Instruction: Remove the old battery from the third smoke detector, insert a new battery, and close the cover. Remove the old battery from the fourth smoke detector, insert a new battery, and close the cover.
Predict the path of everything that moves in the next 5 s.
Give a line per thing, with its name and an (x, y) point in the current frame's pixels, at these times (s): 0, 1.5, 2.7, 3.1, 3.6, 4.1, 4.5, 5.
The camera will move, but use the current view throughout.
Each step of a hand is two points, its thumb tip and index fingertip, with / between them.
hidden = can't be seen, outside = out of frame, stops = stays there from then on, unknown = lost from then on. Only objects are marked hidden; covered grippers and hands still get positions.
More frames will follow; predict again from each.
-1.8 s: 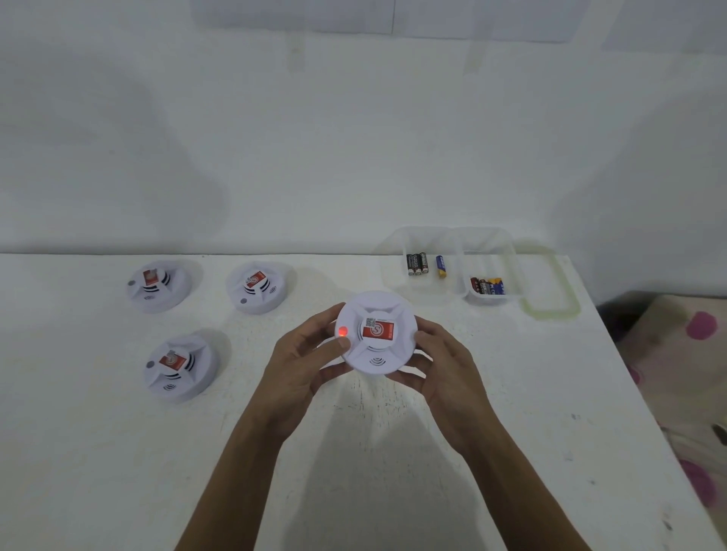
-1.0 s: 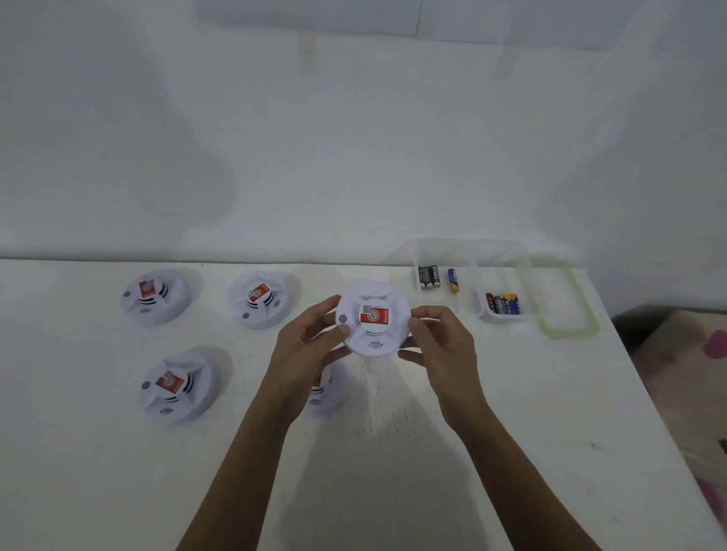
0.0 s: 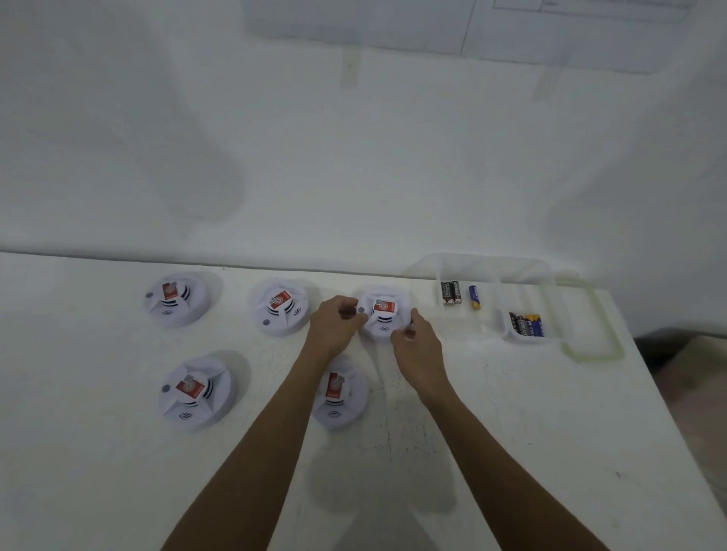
white round smoke detector: (384, 312) (346, 333) stops
white round smoke detector: (281, 307) (274, 322) (220, 414) (240, 402) (218, 397) (215, 402) (230, 387) (242, 391)
white plastic cover plate: hidden hidden (29, 541) (112, 481) (43, 496) outside (211, 467) (375, 445)
blue and yellow battery: hidden hidden hidden hidden hidden hidden (222, 373) (237, 378)
blue and yellow battery: hidden hidden hidden hidden hidden hidden (224, 358) (239, 363)
left hand: (367, 312)/(359, 304) (265, 311)/(258, 289) (153, 401)/(236, 349) (199, 376)/(264, 357) (132, 408)/(241, 340) (151, 396)/(227, 353) (186, 379)/(251, 350) (202, 381)/(264, 354)
right hand: (396, 329)/(398, 326) (308, 336)/(298, 313) (214, 437)/(256, 366) (223, 423)/(266, 372) (156, 425)/(264, 377) (168, 423)/(222, 384) (304, 396)/(312, 414) (386, 425)/(403, 443)

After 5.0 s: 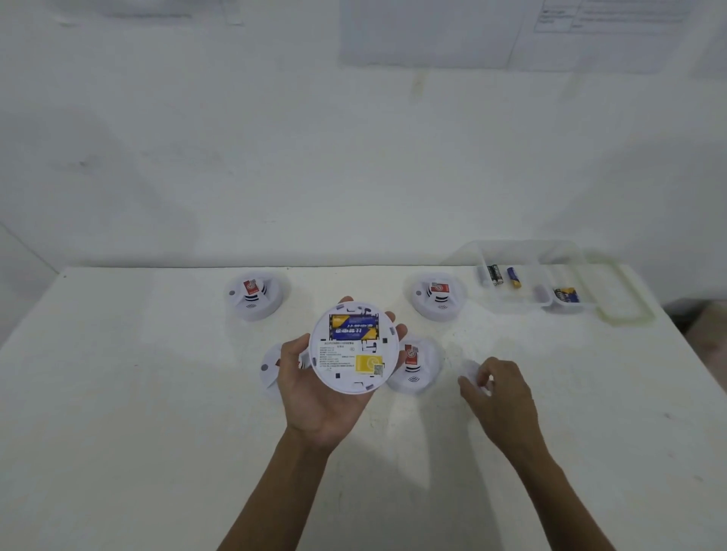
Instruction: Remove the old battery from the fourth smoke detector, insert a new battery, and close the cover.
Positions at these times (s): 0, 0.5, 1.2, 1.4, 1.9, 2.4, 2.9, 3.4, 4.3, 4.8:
white round smoke detector: (353, 348) (351, 350) (352, 350) (352, 351) (352, 351) (354, 348) (351, 349) (356, 356) (415, 342) (481, 331)
white plastic cover plate: (475, 377) (473, 394) (483, 407) stops
blue and yellow battery: (353, 334) (350, 336) (350, 336) (351, 339) (361, 336) (370, 332) hidden hidden (471, 288) (590, 289)
blue and yellow battery: (353, 322) (350, 324) (351, 324) (352, 325) (357, 325) (358, 322) (350, 322) (398, 309) (481, 286) (592, 289)
left hand: (332, 334)/(367, 317) (325, 336)/(361, 317) (320, 334)/(363, 314) (316, 343)/(353, 311) (324, 344)/(355, 307) (329, 346)/(357, 307) (321, 334)/(355, 307) (321, 328)/(357, 310) (389, 322)/(423, 305) (460, 314)/(498, 297)
right hand: (464, 378)/(483, 389) (459, 399)/(472, 393) (360, 345)/(370, 337) (365, 339)/(372, 333) (357, 330)/(375, 325) (366, 322)/(388, 327) (382, 318)/(374, 326) (355, 338)/(339, 330) (453, 299)/(448, 283) (572, 276)/(568, 274)

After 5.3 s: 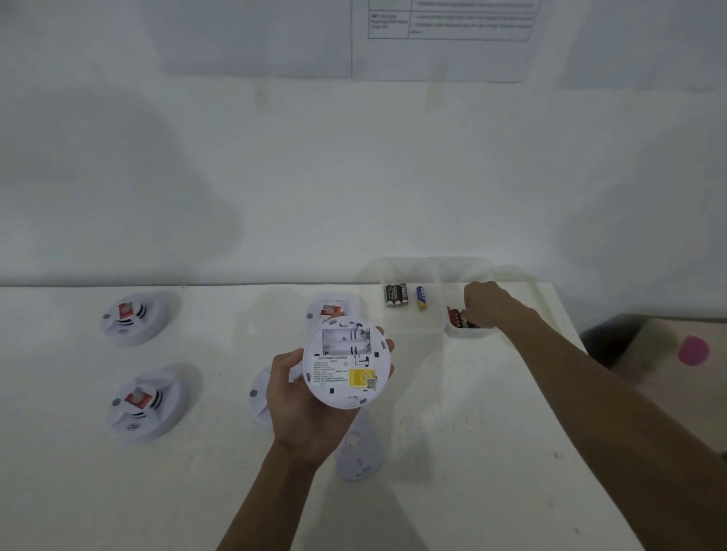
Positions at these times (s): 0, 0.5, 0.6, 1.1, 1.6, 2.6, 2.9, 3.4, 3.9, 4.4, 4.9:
white round smoke detector: (346, 362) (348, 360) (347, 359) (342, 362) (335, 366) (287, 372) (249, 381) (207, 396) (186, 396) (141, 403) (159, 394)
black AA battery: (390, 295) (390, 295) (390, 295) (390, 294) (393, 297) (370, 298) (313, 327) (160, 354) (132, 375) (143, 366) (137, 366)
black AA battery: (396, 294) (396, 294) (396, 294) (397, 294) (396, 298) (383, 316) (332, 355) (202, 371) (193, 366) (186, 362) (161, 364)
left hand: (323, 348)/(364, 325) (324, 347)/(361, 328) (322, 348)/(356, 328) (323, 351)/(355, 329) (316, 353)/(353, 332) (258, 357)/(308, 331) (215, 366)/(268, 337) (170, 382)/(223, 354) (153, 379)/(202, 358) (92, 391)/(162, 358) (122, 378)/(170, 351)
right hand: (472, 312)/(479, 314) (437, 274)/(431, 270) (429, 285)/(421, 278) (393, 305)/(391, 281) (391, 310)/(396, 292) (375, 294)/(366, 296) (310, 333)/(308, 315) (187, 365)/(178, 333) (165, 388)/(131, 372) (182, 405)/(144, 372) (169, 367)/(162, 352)

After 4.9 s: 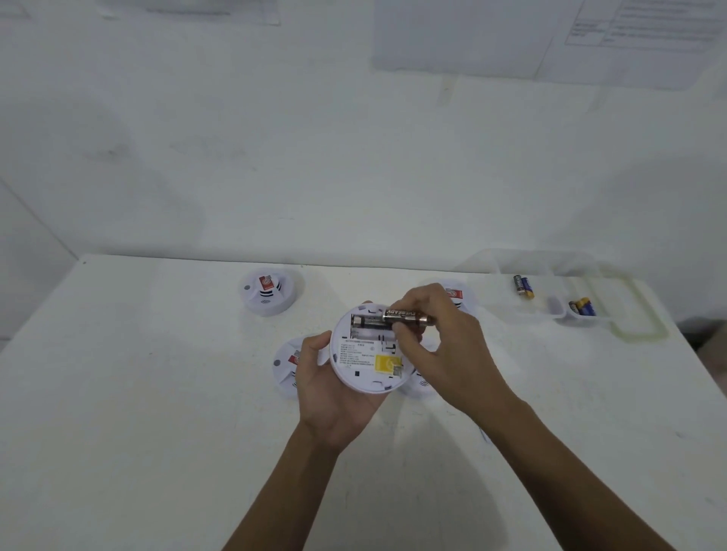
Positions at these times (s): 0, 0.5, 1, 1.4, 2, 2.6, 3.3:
white plastic cover plate: (486, 435) (486, 435) (486, 435) (486, 435) (480, 389) (491, 399) (398, 356)
black AA battery: (368, 322) (370, 322) (369, 321) (372, 320) (360, 327) (365, 333) (358, 333)
black AA battery: (407, 318) (389, 332) (372, 335) (370, 334) (360, 339) (365, 344) (359, 346)
right hand: (402, 323)/(399, 309) (399, 337)/(406, 325) (400, 340)/(400, 327) (390, 348)/(397, 330) (469, 388)/(479, 389) (479, 396)/(492, 406) (364, 366)/(397, 337)

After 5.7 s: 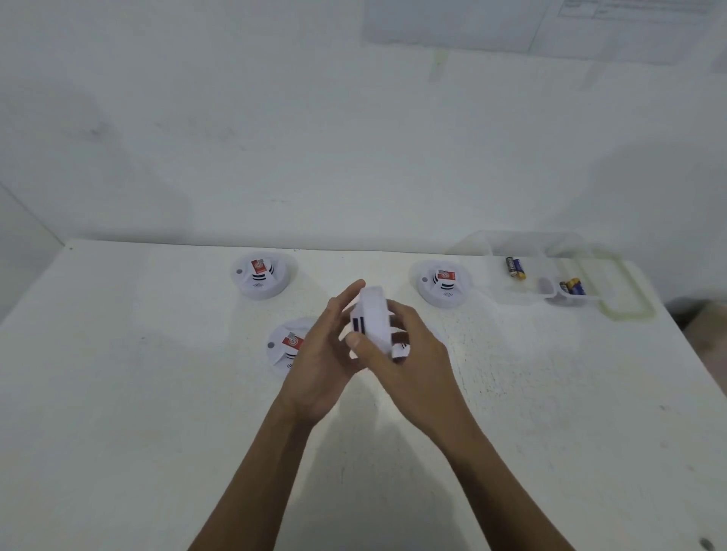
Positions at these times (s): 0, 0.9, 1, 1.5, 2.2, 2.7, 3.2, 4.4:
white round smoke detector: (371, 325) (388, 334) (389, 334) (386, 335) (386, 336) (389, 335) (386, 337) (369, 338)
left hand: (354, 301)/(362, 285) (362, 327)/(359, 297) (356, 328)/(359, 296) (355, 329)/(356, 293) (358, 330)/(358, 293) (361, 336)/(364, 301) (353, 337)/(359, 303) (335, 338)/(344, 304)
right hand: (354, 332)/(377, 301) (418, 320)/(391, 311) (417, 322)/(391, 311) (416, 323)/(389, 311) (416, 327)/(394, 314) (416, 323)/(394, 313) (413, 325)/(392, 315) (399, 332)/(386, 322)

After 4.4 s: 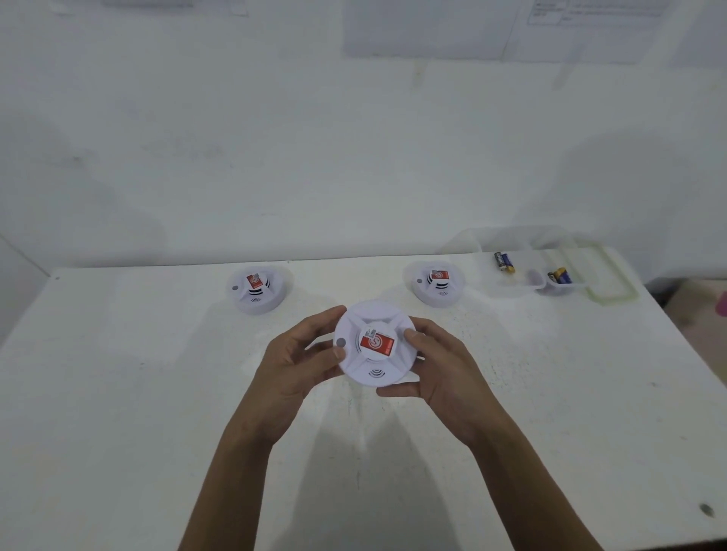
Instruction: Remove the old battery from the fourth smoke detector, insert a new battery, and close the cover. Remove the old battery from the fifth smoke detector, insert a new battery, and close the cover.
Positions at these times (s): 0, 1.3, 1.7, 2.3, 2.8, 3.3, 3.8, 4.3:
white round smoke detector: (376, 343) (379, 329) (371, 305) (357, 278) (352, 281) stops
white round smoke detector: (258, 289) (258, 289) (258, 289) (258, 289) (258, 289) (259, 286) (262, 285) (297, 293)
left hand: (343, 346)/(349, 312) (347, 332)/(349, 306) (344, 310)/(343, 289) (335, 281)/(339, 269) (333, 280)/(328, 273) (241, 271)/(241, 265) (243, 275)/(248, 285) (275, 264)/(308, 271)
right hand: (405, 335)/(389, 326) (411, 323)/(400, 312) (402, 302)/(400, 294) (382, 283)/(381, 273) (375, 282)/(378, 274) (303, 278)/(298, 266) (293, 289)/(282, 276) (321, 292)/(309, 284)

